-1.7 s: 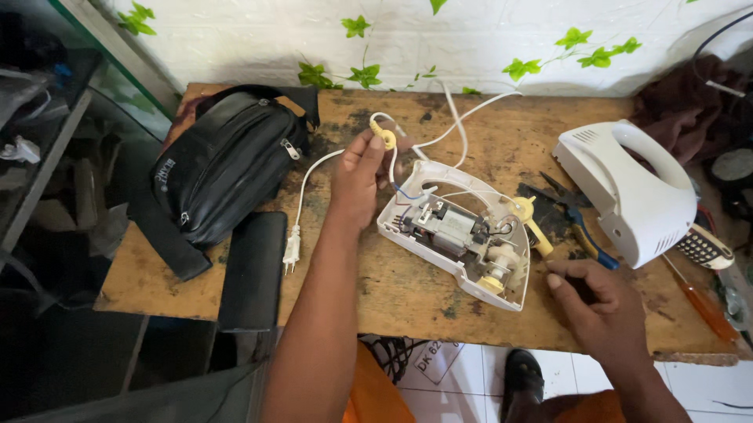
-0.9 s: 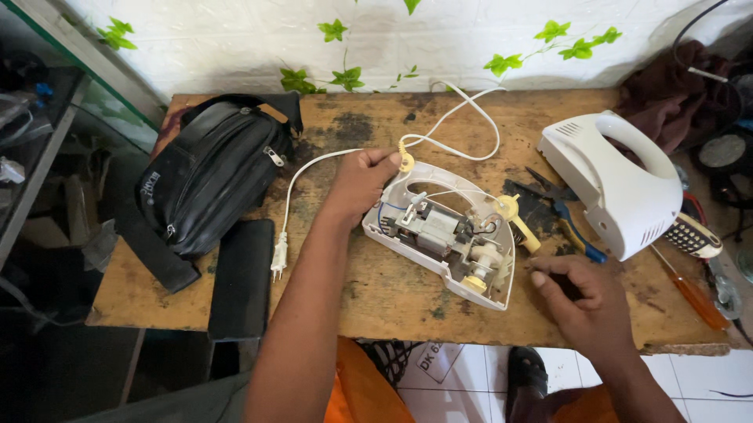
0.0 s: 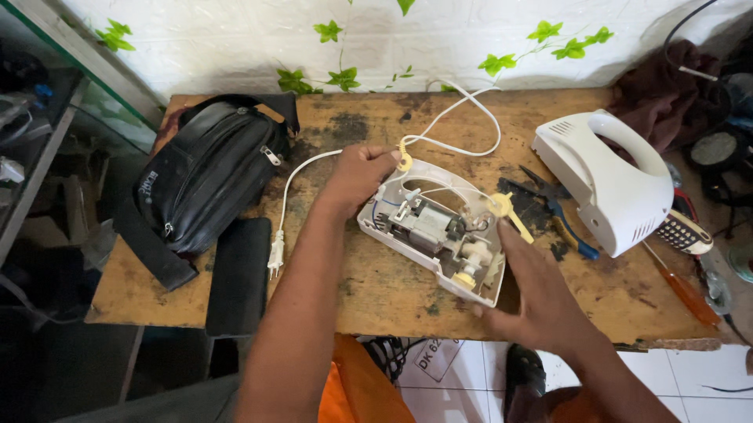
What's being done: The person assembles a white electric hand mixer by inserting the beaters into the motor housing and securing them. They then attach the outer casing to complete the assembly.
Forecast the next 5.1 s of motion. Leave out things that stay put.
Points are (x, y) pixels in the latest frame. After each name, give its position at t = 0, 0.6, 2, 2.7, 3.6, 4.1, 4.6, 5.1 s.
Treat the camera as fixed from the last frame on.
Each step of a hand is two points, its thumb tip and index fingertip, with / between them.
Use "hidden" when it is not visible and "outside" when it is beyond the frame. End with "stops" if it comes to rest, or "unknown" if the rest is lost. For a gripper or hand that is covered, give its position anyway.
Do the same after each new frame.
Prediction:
white power cord with plug: (409, 140) (405, 141) (396, 144) stops
round yellow speed switch knob: (500, 204) (494, 198) (464, 171) stops
left hand: (398, 157)/(401, 165) (392, 158)/(389, 164) (360, 184)/(360, 193) (357, 183)/(345, 209) (357, 181)/(361, 197) (356, 194)/(350, 178) (367, 230)/(348, 196) (372, 231)/(349, 196)
right hand: (475, 311)/(500, 222) (493, 303)/(501, 216) (496, 266)/(504, 214) (515, 260)/(531, 212) (378, 221)/(378, 221) (377, 220)/(384, 218) (402, 185)/(388, 184) (409, 203)/(402, 205)

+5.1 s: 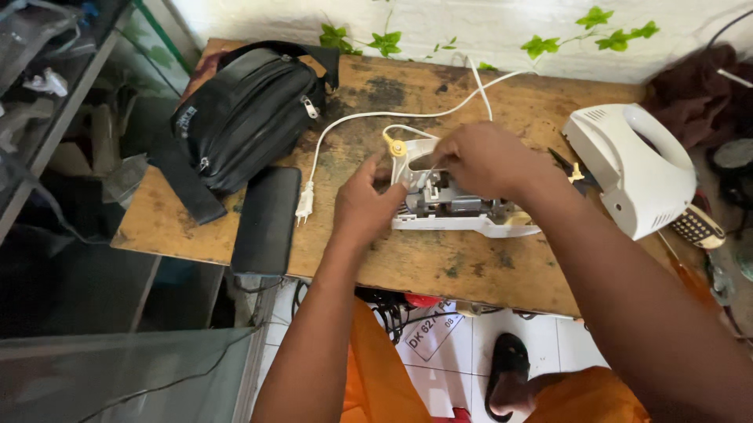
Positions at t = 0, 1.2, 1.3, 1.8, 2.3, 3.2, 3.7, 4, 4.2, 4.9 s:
white mixer housing half with motor: (461, 200) (468, 193) (468, 193) (464, 193) (468, 194) (465, 194) (468, 192) (459, 197) (442, 207) (454, 223)
white mixer outer casing cover: (631, 167) (631, 167) (631, 167) (631, 167) (629, 167) (639, 161) (652, 122) (554, 150) (500, 162) (461, 181)
left hand: (409, 186)/(386, 153) (408, 183)/(389, 149) (408, 183)/(392, 148) (405, 181)/(389, 151) (407, 181)/(388, 148) (408, 182)/(391, 148) (406, 180)/(389, 148) (401, 177)/(383, 150) (369, 167)/(373, 149) (397, 162)/(391, 180)
right hand: (444, 167)/(435, 169) (663, 153)/(688, 140) (653, 162)/(680, 148) (550, 150)/(544, 135) (694, 160)/(702, 157) (703, 148)/(693, 134) (752, 100)/outside (637, 112)/(627, 87) (571, 116)/(561, 98) (485, 120)/(490, 114)

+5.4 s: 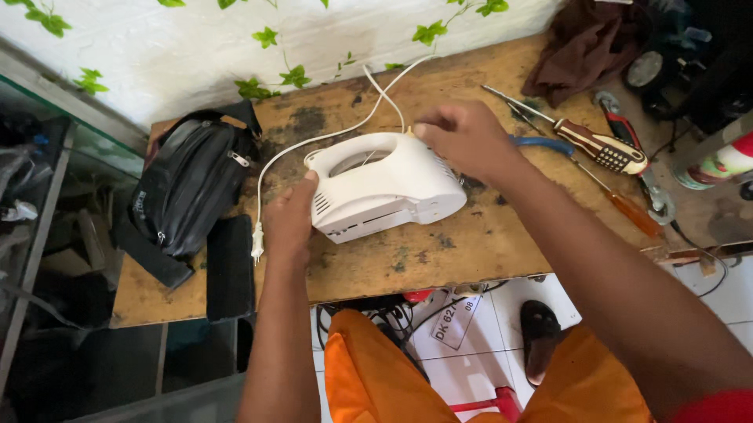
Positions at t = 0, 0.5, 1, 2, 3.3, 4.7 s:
white mixer housing half with motor: (386, 220) (381, 220) (383, 222) (369, 228) (423, 202) (436, 208)
white mixer outer casing cover: (386, 180) (365, 183) (364, 189) (381, 196) (418, 186) (419, 188)
round yellow speed switch knob: (409, 130) (395, 137) (396, 139) (442, 173) (441, 197) (435, 206)
left hand: (324, 176)/(323, 191) (301, 196)/(322, 192) (319, 223)/(304, 196) (297, 174)/(311, 179) (433, 255)/(400, 179) (430, 252)/(394, 192)
right hand: (419, 133)/(415, 121) (430, 194)/(430, 149) (433, 201)/(432, 153) (459, 185)/(450, 175) (453, 192)/(450, 190) (441, 221)/(440, 192)

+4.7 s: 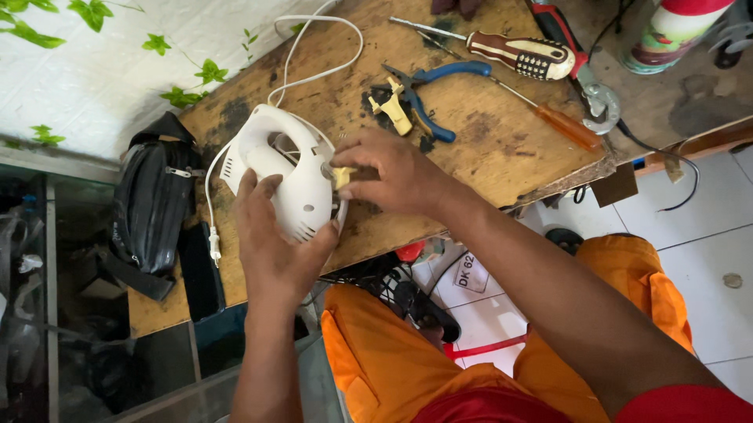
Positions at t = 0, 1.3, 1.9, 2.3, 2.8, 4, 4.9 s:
white mixer housing half with motor: (308, 188) (312, 185) (310, 182) (310, 180) (312, 181) (323, 184) (310, 183)
round yellow speed switch knob: (341, 177) (342, 178) (341, 157) (344, 158) (343, 169) (346, 176) (345, 168)
left hand: (334, 230)/(278, 178) (336, 230)/(280, 178) (340, 231)/(293, 174) (340, 226)/(297, 168) (341, 231)/(293, 175) (340, 236)/(288, 183) (336, 241)/(292, 182)
right hand: (341, 194)/(336, 163) (337, 203)/(332, 168) (342, 168)/(337, 143) (353, 151)/(340, 145) (352, 160)/(345, 161) (345, 196)/(339, 168) (350, 158)/(343, 153)

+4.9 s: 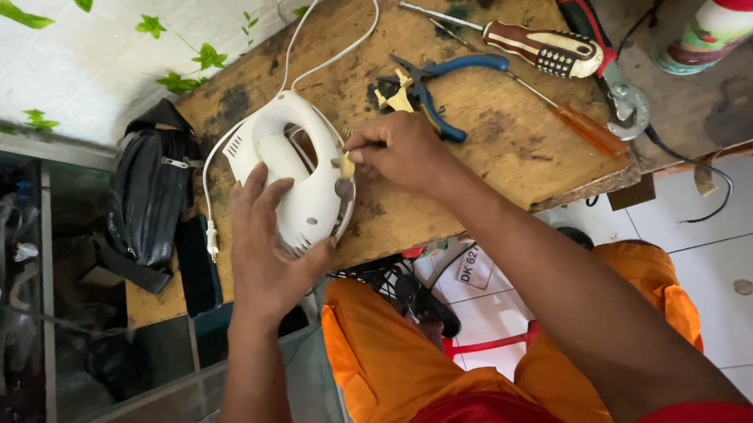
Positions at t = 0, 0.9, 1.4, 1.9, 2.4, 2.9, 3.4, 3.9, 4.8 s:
white mixer housing half with motor: (308, 182) (305, 182) (302, 185) (298, 182) (299, 183) (294, 183) (292, 182) (305, 190) (299, 195)
white mixer outer casing cover: (286, 170) (293, 173) (293, 175) (288, 174) (289, 175) (285, 176) (282, 175) (294, 186) (288, 190)
round yellow speed switch knob: (346, 165) (351, 180) (352, 183) (344, 199) (346, 201) (348, 195) (346, 197) (332, 233) (313, 255)
left hand: (335, 243)/(289, 181) (333, 251)/(296, 188) (332, 252)/(296, 189) (331, 242)/(291, 183) (331, 244)/(293, 188) (333, 241)/(294, 185) (330, 239)/(287, 185) (300, 270)/(279, 212) (304, 270)/(212, 210)
right hand: (352, 155)/(345, 149) (357, 177)/(353, 175) (360, 179)/(357, 175) (354, 205)/(354, 197) (354, 205)/(354, 198) (349, 202)/(354, 191) (348, 207)/(355, 195) (356, 160)/(353, 145) (359, 152)/(348, 114)

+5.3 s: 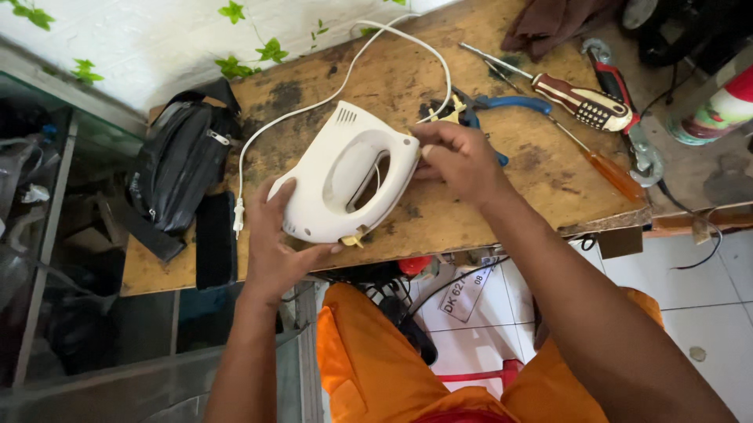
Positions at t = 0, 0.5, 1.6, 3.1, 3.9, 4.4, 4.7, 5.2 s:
white mixer outer casing cover: (342, 174) (346, 169) (339, 171) (345, 157) (324, 164) (321, 167) stops
round yellow speed switch knob: (352, 240) (357, 234) (364, 223) (378, 198) (380, 190) (385, 187) (383, 189) (380, 191)
left hand: (342, 251)/(288, 181) (309, 208)/(291, 172) (280, 192)/(288, 172) (360, 203)/(312, 146) (339, 193)/(290, 146) (334, 193)/(288, 147) stops
right hand: (424, 148)/(412, 131) (420, 141)/(421, 131) (371, 230)/(383, 233) (376, 208)/(387, 186) (383, 204)/(379, 183) (389, 201)/(385, 179) (385, 203)/(380, 182) (388, 208)/(382, 187)

